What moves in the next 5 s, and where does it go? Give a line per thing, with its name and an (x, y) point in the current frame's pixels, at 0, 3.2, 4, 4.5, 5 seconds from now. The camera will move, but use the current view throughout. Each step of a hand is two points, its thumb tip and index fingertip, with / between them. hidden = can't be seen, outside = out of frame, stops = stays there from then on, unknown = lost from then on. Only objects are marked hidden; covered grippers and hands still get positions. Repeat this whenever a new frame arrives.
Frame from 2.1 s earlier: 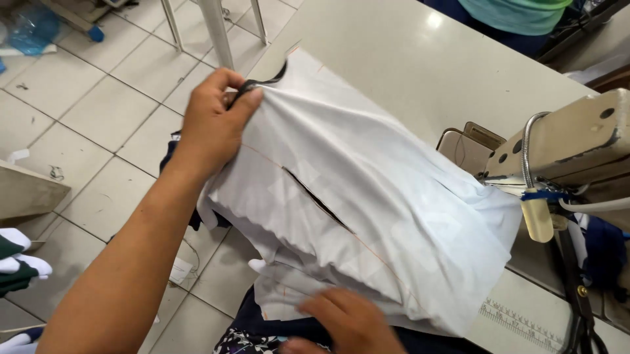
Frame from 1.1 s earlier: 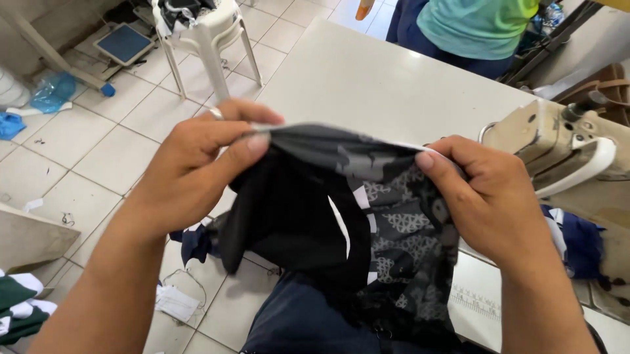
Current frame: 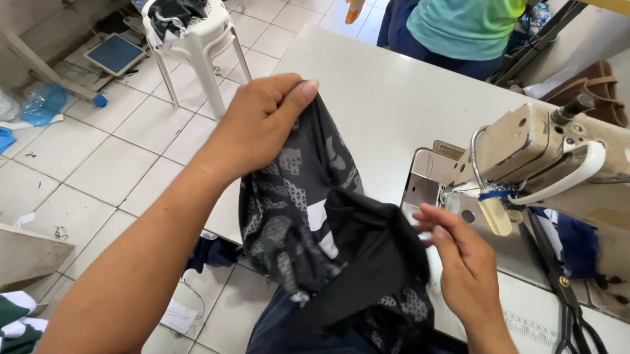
black and gray camouflage garment panel with white reverse and attached black pocket lining: (325, 231) hidden (384, 268) (376, 241) (337, 199)

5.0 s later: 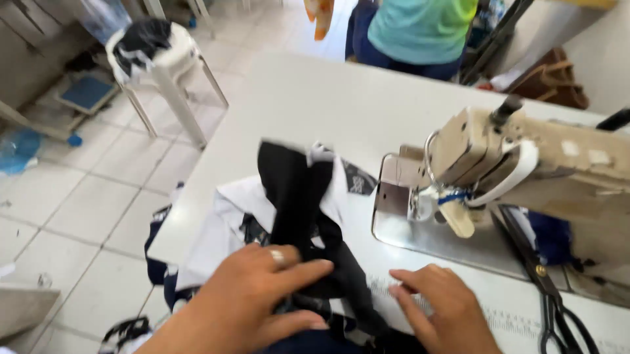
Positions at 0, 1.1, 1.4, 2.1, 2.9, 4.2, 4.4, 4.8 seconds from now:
black and gray camouflage garment panel with white reverse and attached black pocket lining: (290, 231) (285, 238) (301, 237) (309, 246) (308, 250) (281, 312) (247, 330) (295, 238)
left hand: (325, 325)/(328, 265) (235, 242)/(240, 223) (253, 220)/(256, 221) (254, 248)/(260, 259) (263, 253)/(259, 263) outside/(78, 332) (27, 267)/(55, 255) (282, 251)/(267, 225)
right hand: (392, 291)/(391, 272) (331, 254)/(337, 255) (390, 241)/(386, 246) (391, 231)/(385, 235) (386, 245)/(390, 254) (438, 353)/(445, 297) (444, 227)/(451, 201) (311, 267)/(308, 247)

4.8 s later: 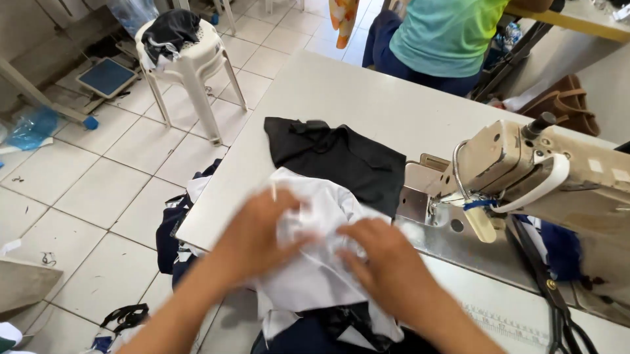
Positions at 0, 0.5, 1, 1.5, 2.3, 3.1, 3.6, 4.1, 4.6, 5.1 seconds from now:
black and gray camouflage garment panel with white reverse and attached black pocket lining: (325, 226) (320, 227) (313, 243) (302, 217) (299, 222) (317, 249) (316, 217) (310, 210) (314, 216) (301, 210)
left hand: (312, 238)/(300, 212) (279, 261)/(281, 260) (203, 210)/(217, 217) (308, 157)/(298, 148) (277, 199)/(260, 188) (310, 234)/(291, 182) (341, 153)/(324, 134) (330, 277)/(311, 244) (340, 226)/(347, 201) (309, 189)/(275, 153)
right hand: (339, 255)/(337, 236) (358, 260)/(357, 264) (363, 254)/(380, 225) (348, 244)/(344, 228) (330, 209)/(331, 186) (358, 313)/(369, 272) (358, 268)/(370, 224) (338, 299)/(351, 280) (410, 322)/(435, 335) (351, 263)/(356, 253)

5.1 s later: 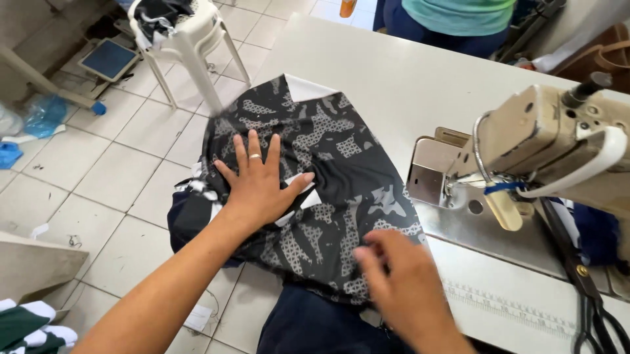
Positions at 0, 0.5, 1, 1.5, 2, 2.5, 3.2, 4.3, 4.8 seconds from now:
black and gray camouflage garment panel with white reverse and attached black pocket lining: (305, 197) (350, 252) (362, 262) (389, 266) (394, 269) (414, 274) (422, 268) (398, 274) (423, 262)
left hand: (312, 175)/(275, 135) (364, 216)/(346, 174) (348, 242)/(370, 201) (368, 227)/(365, 228) (379, 257)/(415, 192) (406, 261)/(405, 242) (410, 244)/(405, 227) (402, 175)/(409, 176) (424, 220)/(427, 216)
right hand: (359, 254)/(365, 242) (444, 276)/(465, 236) (449, 264)/(448, 257) (461, 268)/(476, 228) (445, 258)/(430, 242) (457, 270)/(476, 249) (471, 262)/(467, 223) (447, 277)/(453, 264) (462, 204)/(477, 193)

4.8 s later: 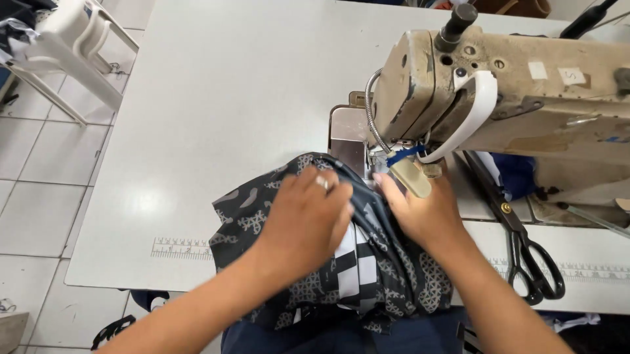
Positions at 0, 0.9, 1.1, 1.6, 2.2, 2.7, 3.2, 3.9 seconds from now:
black and gray camouflage garment panel with white reverse and attached black pocket lining: (349, 251) (345, 242) (355, 233) (371, 216) (370, 219) (371, 215) (369, 215) (372, 208)
left hand: (340, 208)/(342, 202) (343, 264)/(349, 177) (356, 250)/(355, 161) (374, 215)/(366, 134) (358, 242)/(364, 192) (361, 247)/(367, 181) (357, 250)/(367, 186) (363, 245)/(370, 182)
right hand: (379, 177)/(393, 162) (369, 234)/(373, 193) (384, 221)/(380, 179) (397, 192)/(410, 166) (379, 218)/(380, 193) (381, 218)/(378, 170) (380, 212)/(372, 172) (376, 213)/(401, 192)

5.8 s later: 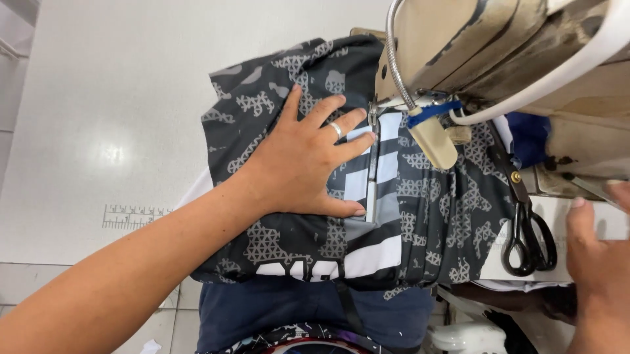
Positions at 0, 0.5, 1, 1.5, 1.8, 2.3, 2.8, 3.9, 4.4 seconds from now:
black and gray camouflage garment panel with white reverse and attached black pocket lining: (369, 172) (374, 169) (375, 167) (370, 170) (374, 169) (376, 172) (392, 175) (386, 171) (380, 170)
left hand: (361, 213)/(372, 136) (359, 255)/(365, 203) (327, 223)/(282, 146) (368, 222)/(372, 192) (367, 233)/(376, 196) (314, 197)/(282, 166) (329, 185)/(320, 162) (311, 190)/(296, 148) (370, 211)/(374, 187)
right hand: (586, 200)/(595, 233) (383, 245)/(383, 235) (380, 247)/(378, 227) (368, 250)/(370, 228) (379, 227)/(384, 224) (383, 230)/(370, 216) (388, 234)/(380, 220) (388, 236)/(376, 224) (387, 238)/(375, 228)

